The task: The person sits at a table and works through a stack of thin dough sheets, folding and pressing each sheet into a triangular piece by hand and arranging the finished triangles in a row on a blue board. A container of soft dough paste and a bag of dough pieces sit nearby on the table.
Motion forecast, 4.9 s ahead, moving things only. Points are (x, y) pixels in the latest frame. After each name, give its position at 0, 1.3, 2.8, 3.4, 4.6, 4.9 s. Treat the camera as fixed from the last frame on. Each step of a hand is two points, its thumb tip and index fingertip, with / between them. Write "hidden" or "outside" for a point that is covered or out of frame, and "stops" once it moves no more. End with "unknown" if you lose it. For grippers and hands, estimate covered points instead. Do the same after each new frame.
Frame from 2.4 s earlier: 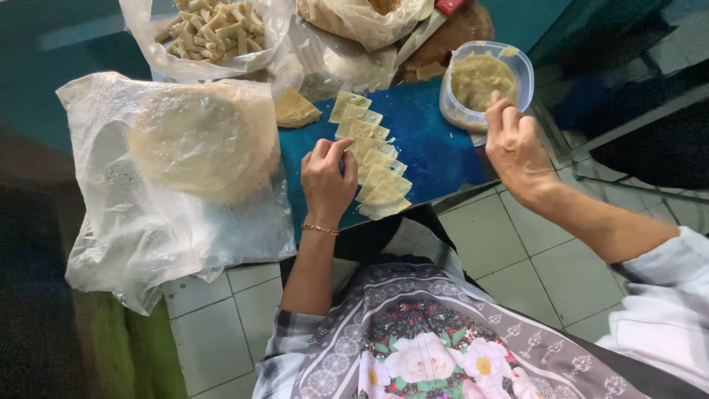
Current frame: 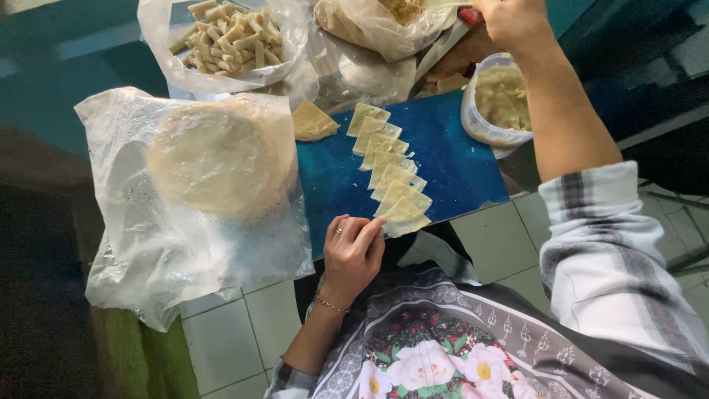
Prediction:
thin triangular dough wrapper: (404, 217) (404, 217) (404, 217) (415, 218) (413, 212) (416, 209)
left hand: (381, 230)/(383, 218) (399, 238)/(405, 221) (386, 232)/(370, 219) (399, 231)/(393, 229) (406, 237)/(407, 223) (409, 228)/(412, 220)

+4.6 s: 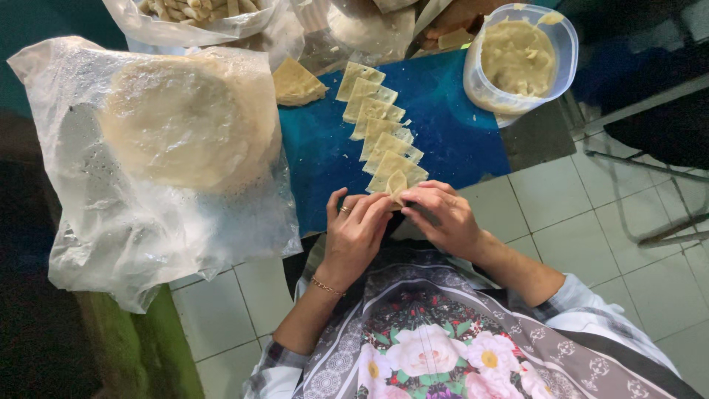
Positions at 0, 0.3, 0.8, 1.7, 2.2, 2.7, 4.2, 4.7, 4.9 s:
left hand: (388, 216)/(389, 201) (392, 206)/(395, 198) (398, 192)/(392, 185) (395, 188)/(392, 187) (395, 187)/(391, 185) (392, 182)/(394, 172) (386, 180)/(379, 174) (389, 180)/(384, 173) (390, 180)/(385, 173)
right hand: (404, 211)/(407, 197) (404, 209)/(405, 195) (407, 195)/(409, 188) (403, 194)/(408, 187) (405, 193)/(409, 185) (413, 198)/(406, 178) unknown

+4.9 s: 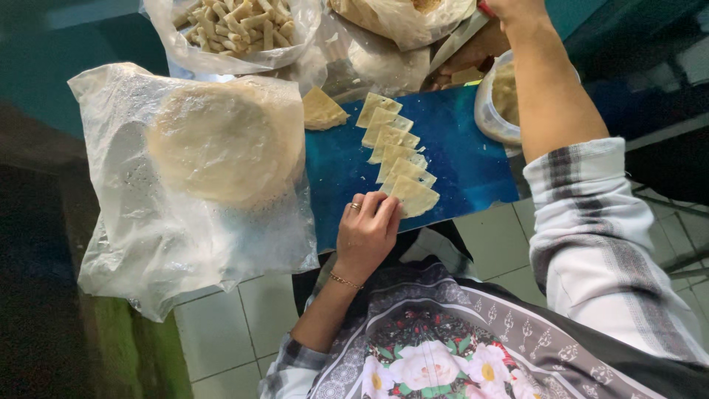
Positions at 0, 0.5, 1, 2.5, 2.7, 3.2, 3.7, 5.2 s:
small pale plastic spoon: hidden (420, 158) (432, 188) hidden hidden hidden hidden hidden
left hand: (399, 207)/(395, 200) (387, 203)/(388, 193) (413, 215)/(419, 195) (393, 215)/(383, 209) (392, 214)/(385, 212) (406, 213)/(400, 205) (411, 220)/(408, 209) (406, 209)/(403, 208)

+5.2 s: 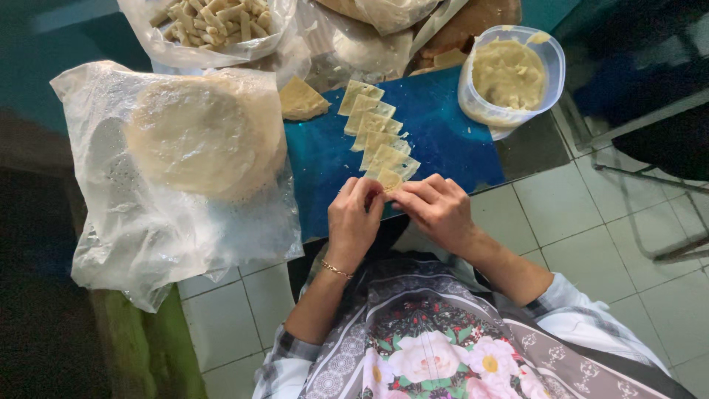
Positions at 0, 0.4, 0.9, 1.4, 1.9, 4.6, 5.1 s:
left hand: (381, 193)/(377, 191) (390, 208)/(388, 204) (385, 197)/(382, 197) (391, 202)/(388, 199) (397, 214)/(393, 206) (392, 199)/(387, 179) (394, 199)/(390, 183)

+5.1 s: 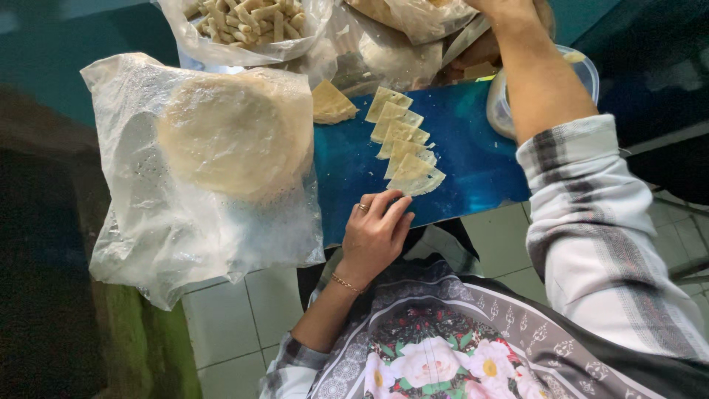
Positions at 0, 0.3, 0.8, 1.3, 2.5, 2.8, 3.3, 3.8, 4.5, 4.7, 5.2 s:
left hand: (410, 215)/(407, 199) (414, 212)/(415, 199) (404, 194)/(411, 174) (408, 200)/(418, 178) (396, 192)/(386, 188) (395, 192)/(386, 187) (396, 195)/(394, 178) (393, 196)/(392, 183) (404, 190)/(391, 187) (409, 190)/(393, 190) (397, 189)/(389, 189)

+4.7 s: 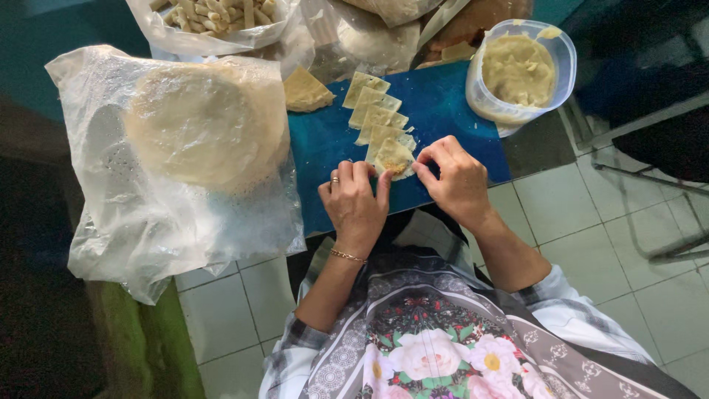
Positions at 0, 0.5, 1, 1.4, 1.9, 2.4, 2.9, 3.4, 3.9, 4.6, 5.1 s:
thin triangular dough wrapper: (393, 161) (392, 163) (393, 165) (390, 159) (389, 160) (384, 158) (402, 190) (406, 189) (407, 187) (403, 193) (345, 41)
left hand: (388, 173)/(371, 174) (376, 173)/(367, 173) (396, 180)/(391, 169) (387, 175)/(389, 172) (386, 165)/(386, 161) (371, 158)/(373, 153) (369, 159)/(366, 152) (401, 201)/(400, 197) (402, 198)/(402, 193) (394, 193)/(395, 185) (382, 182)/(381, 164)
right hand: (414, 164)/(423, 160) (411, 165)/(421, 150) (408, 182)/(406, 161) (404, 184)/(397, 165) (397, 162)/(396, 152) (395, 168)/(394, 161) (409, 200)/(410, 195) (410, 198)/(413, 188) (411, 192)/(414, 183) (414, 211)/(406, 190) (361, 50)/(359, 45)

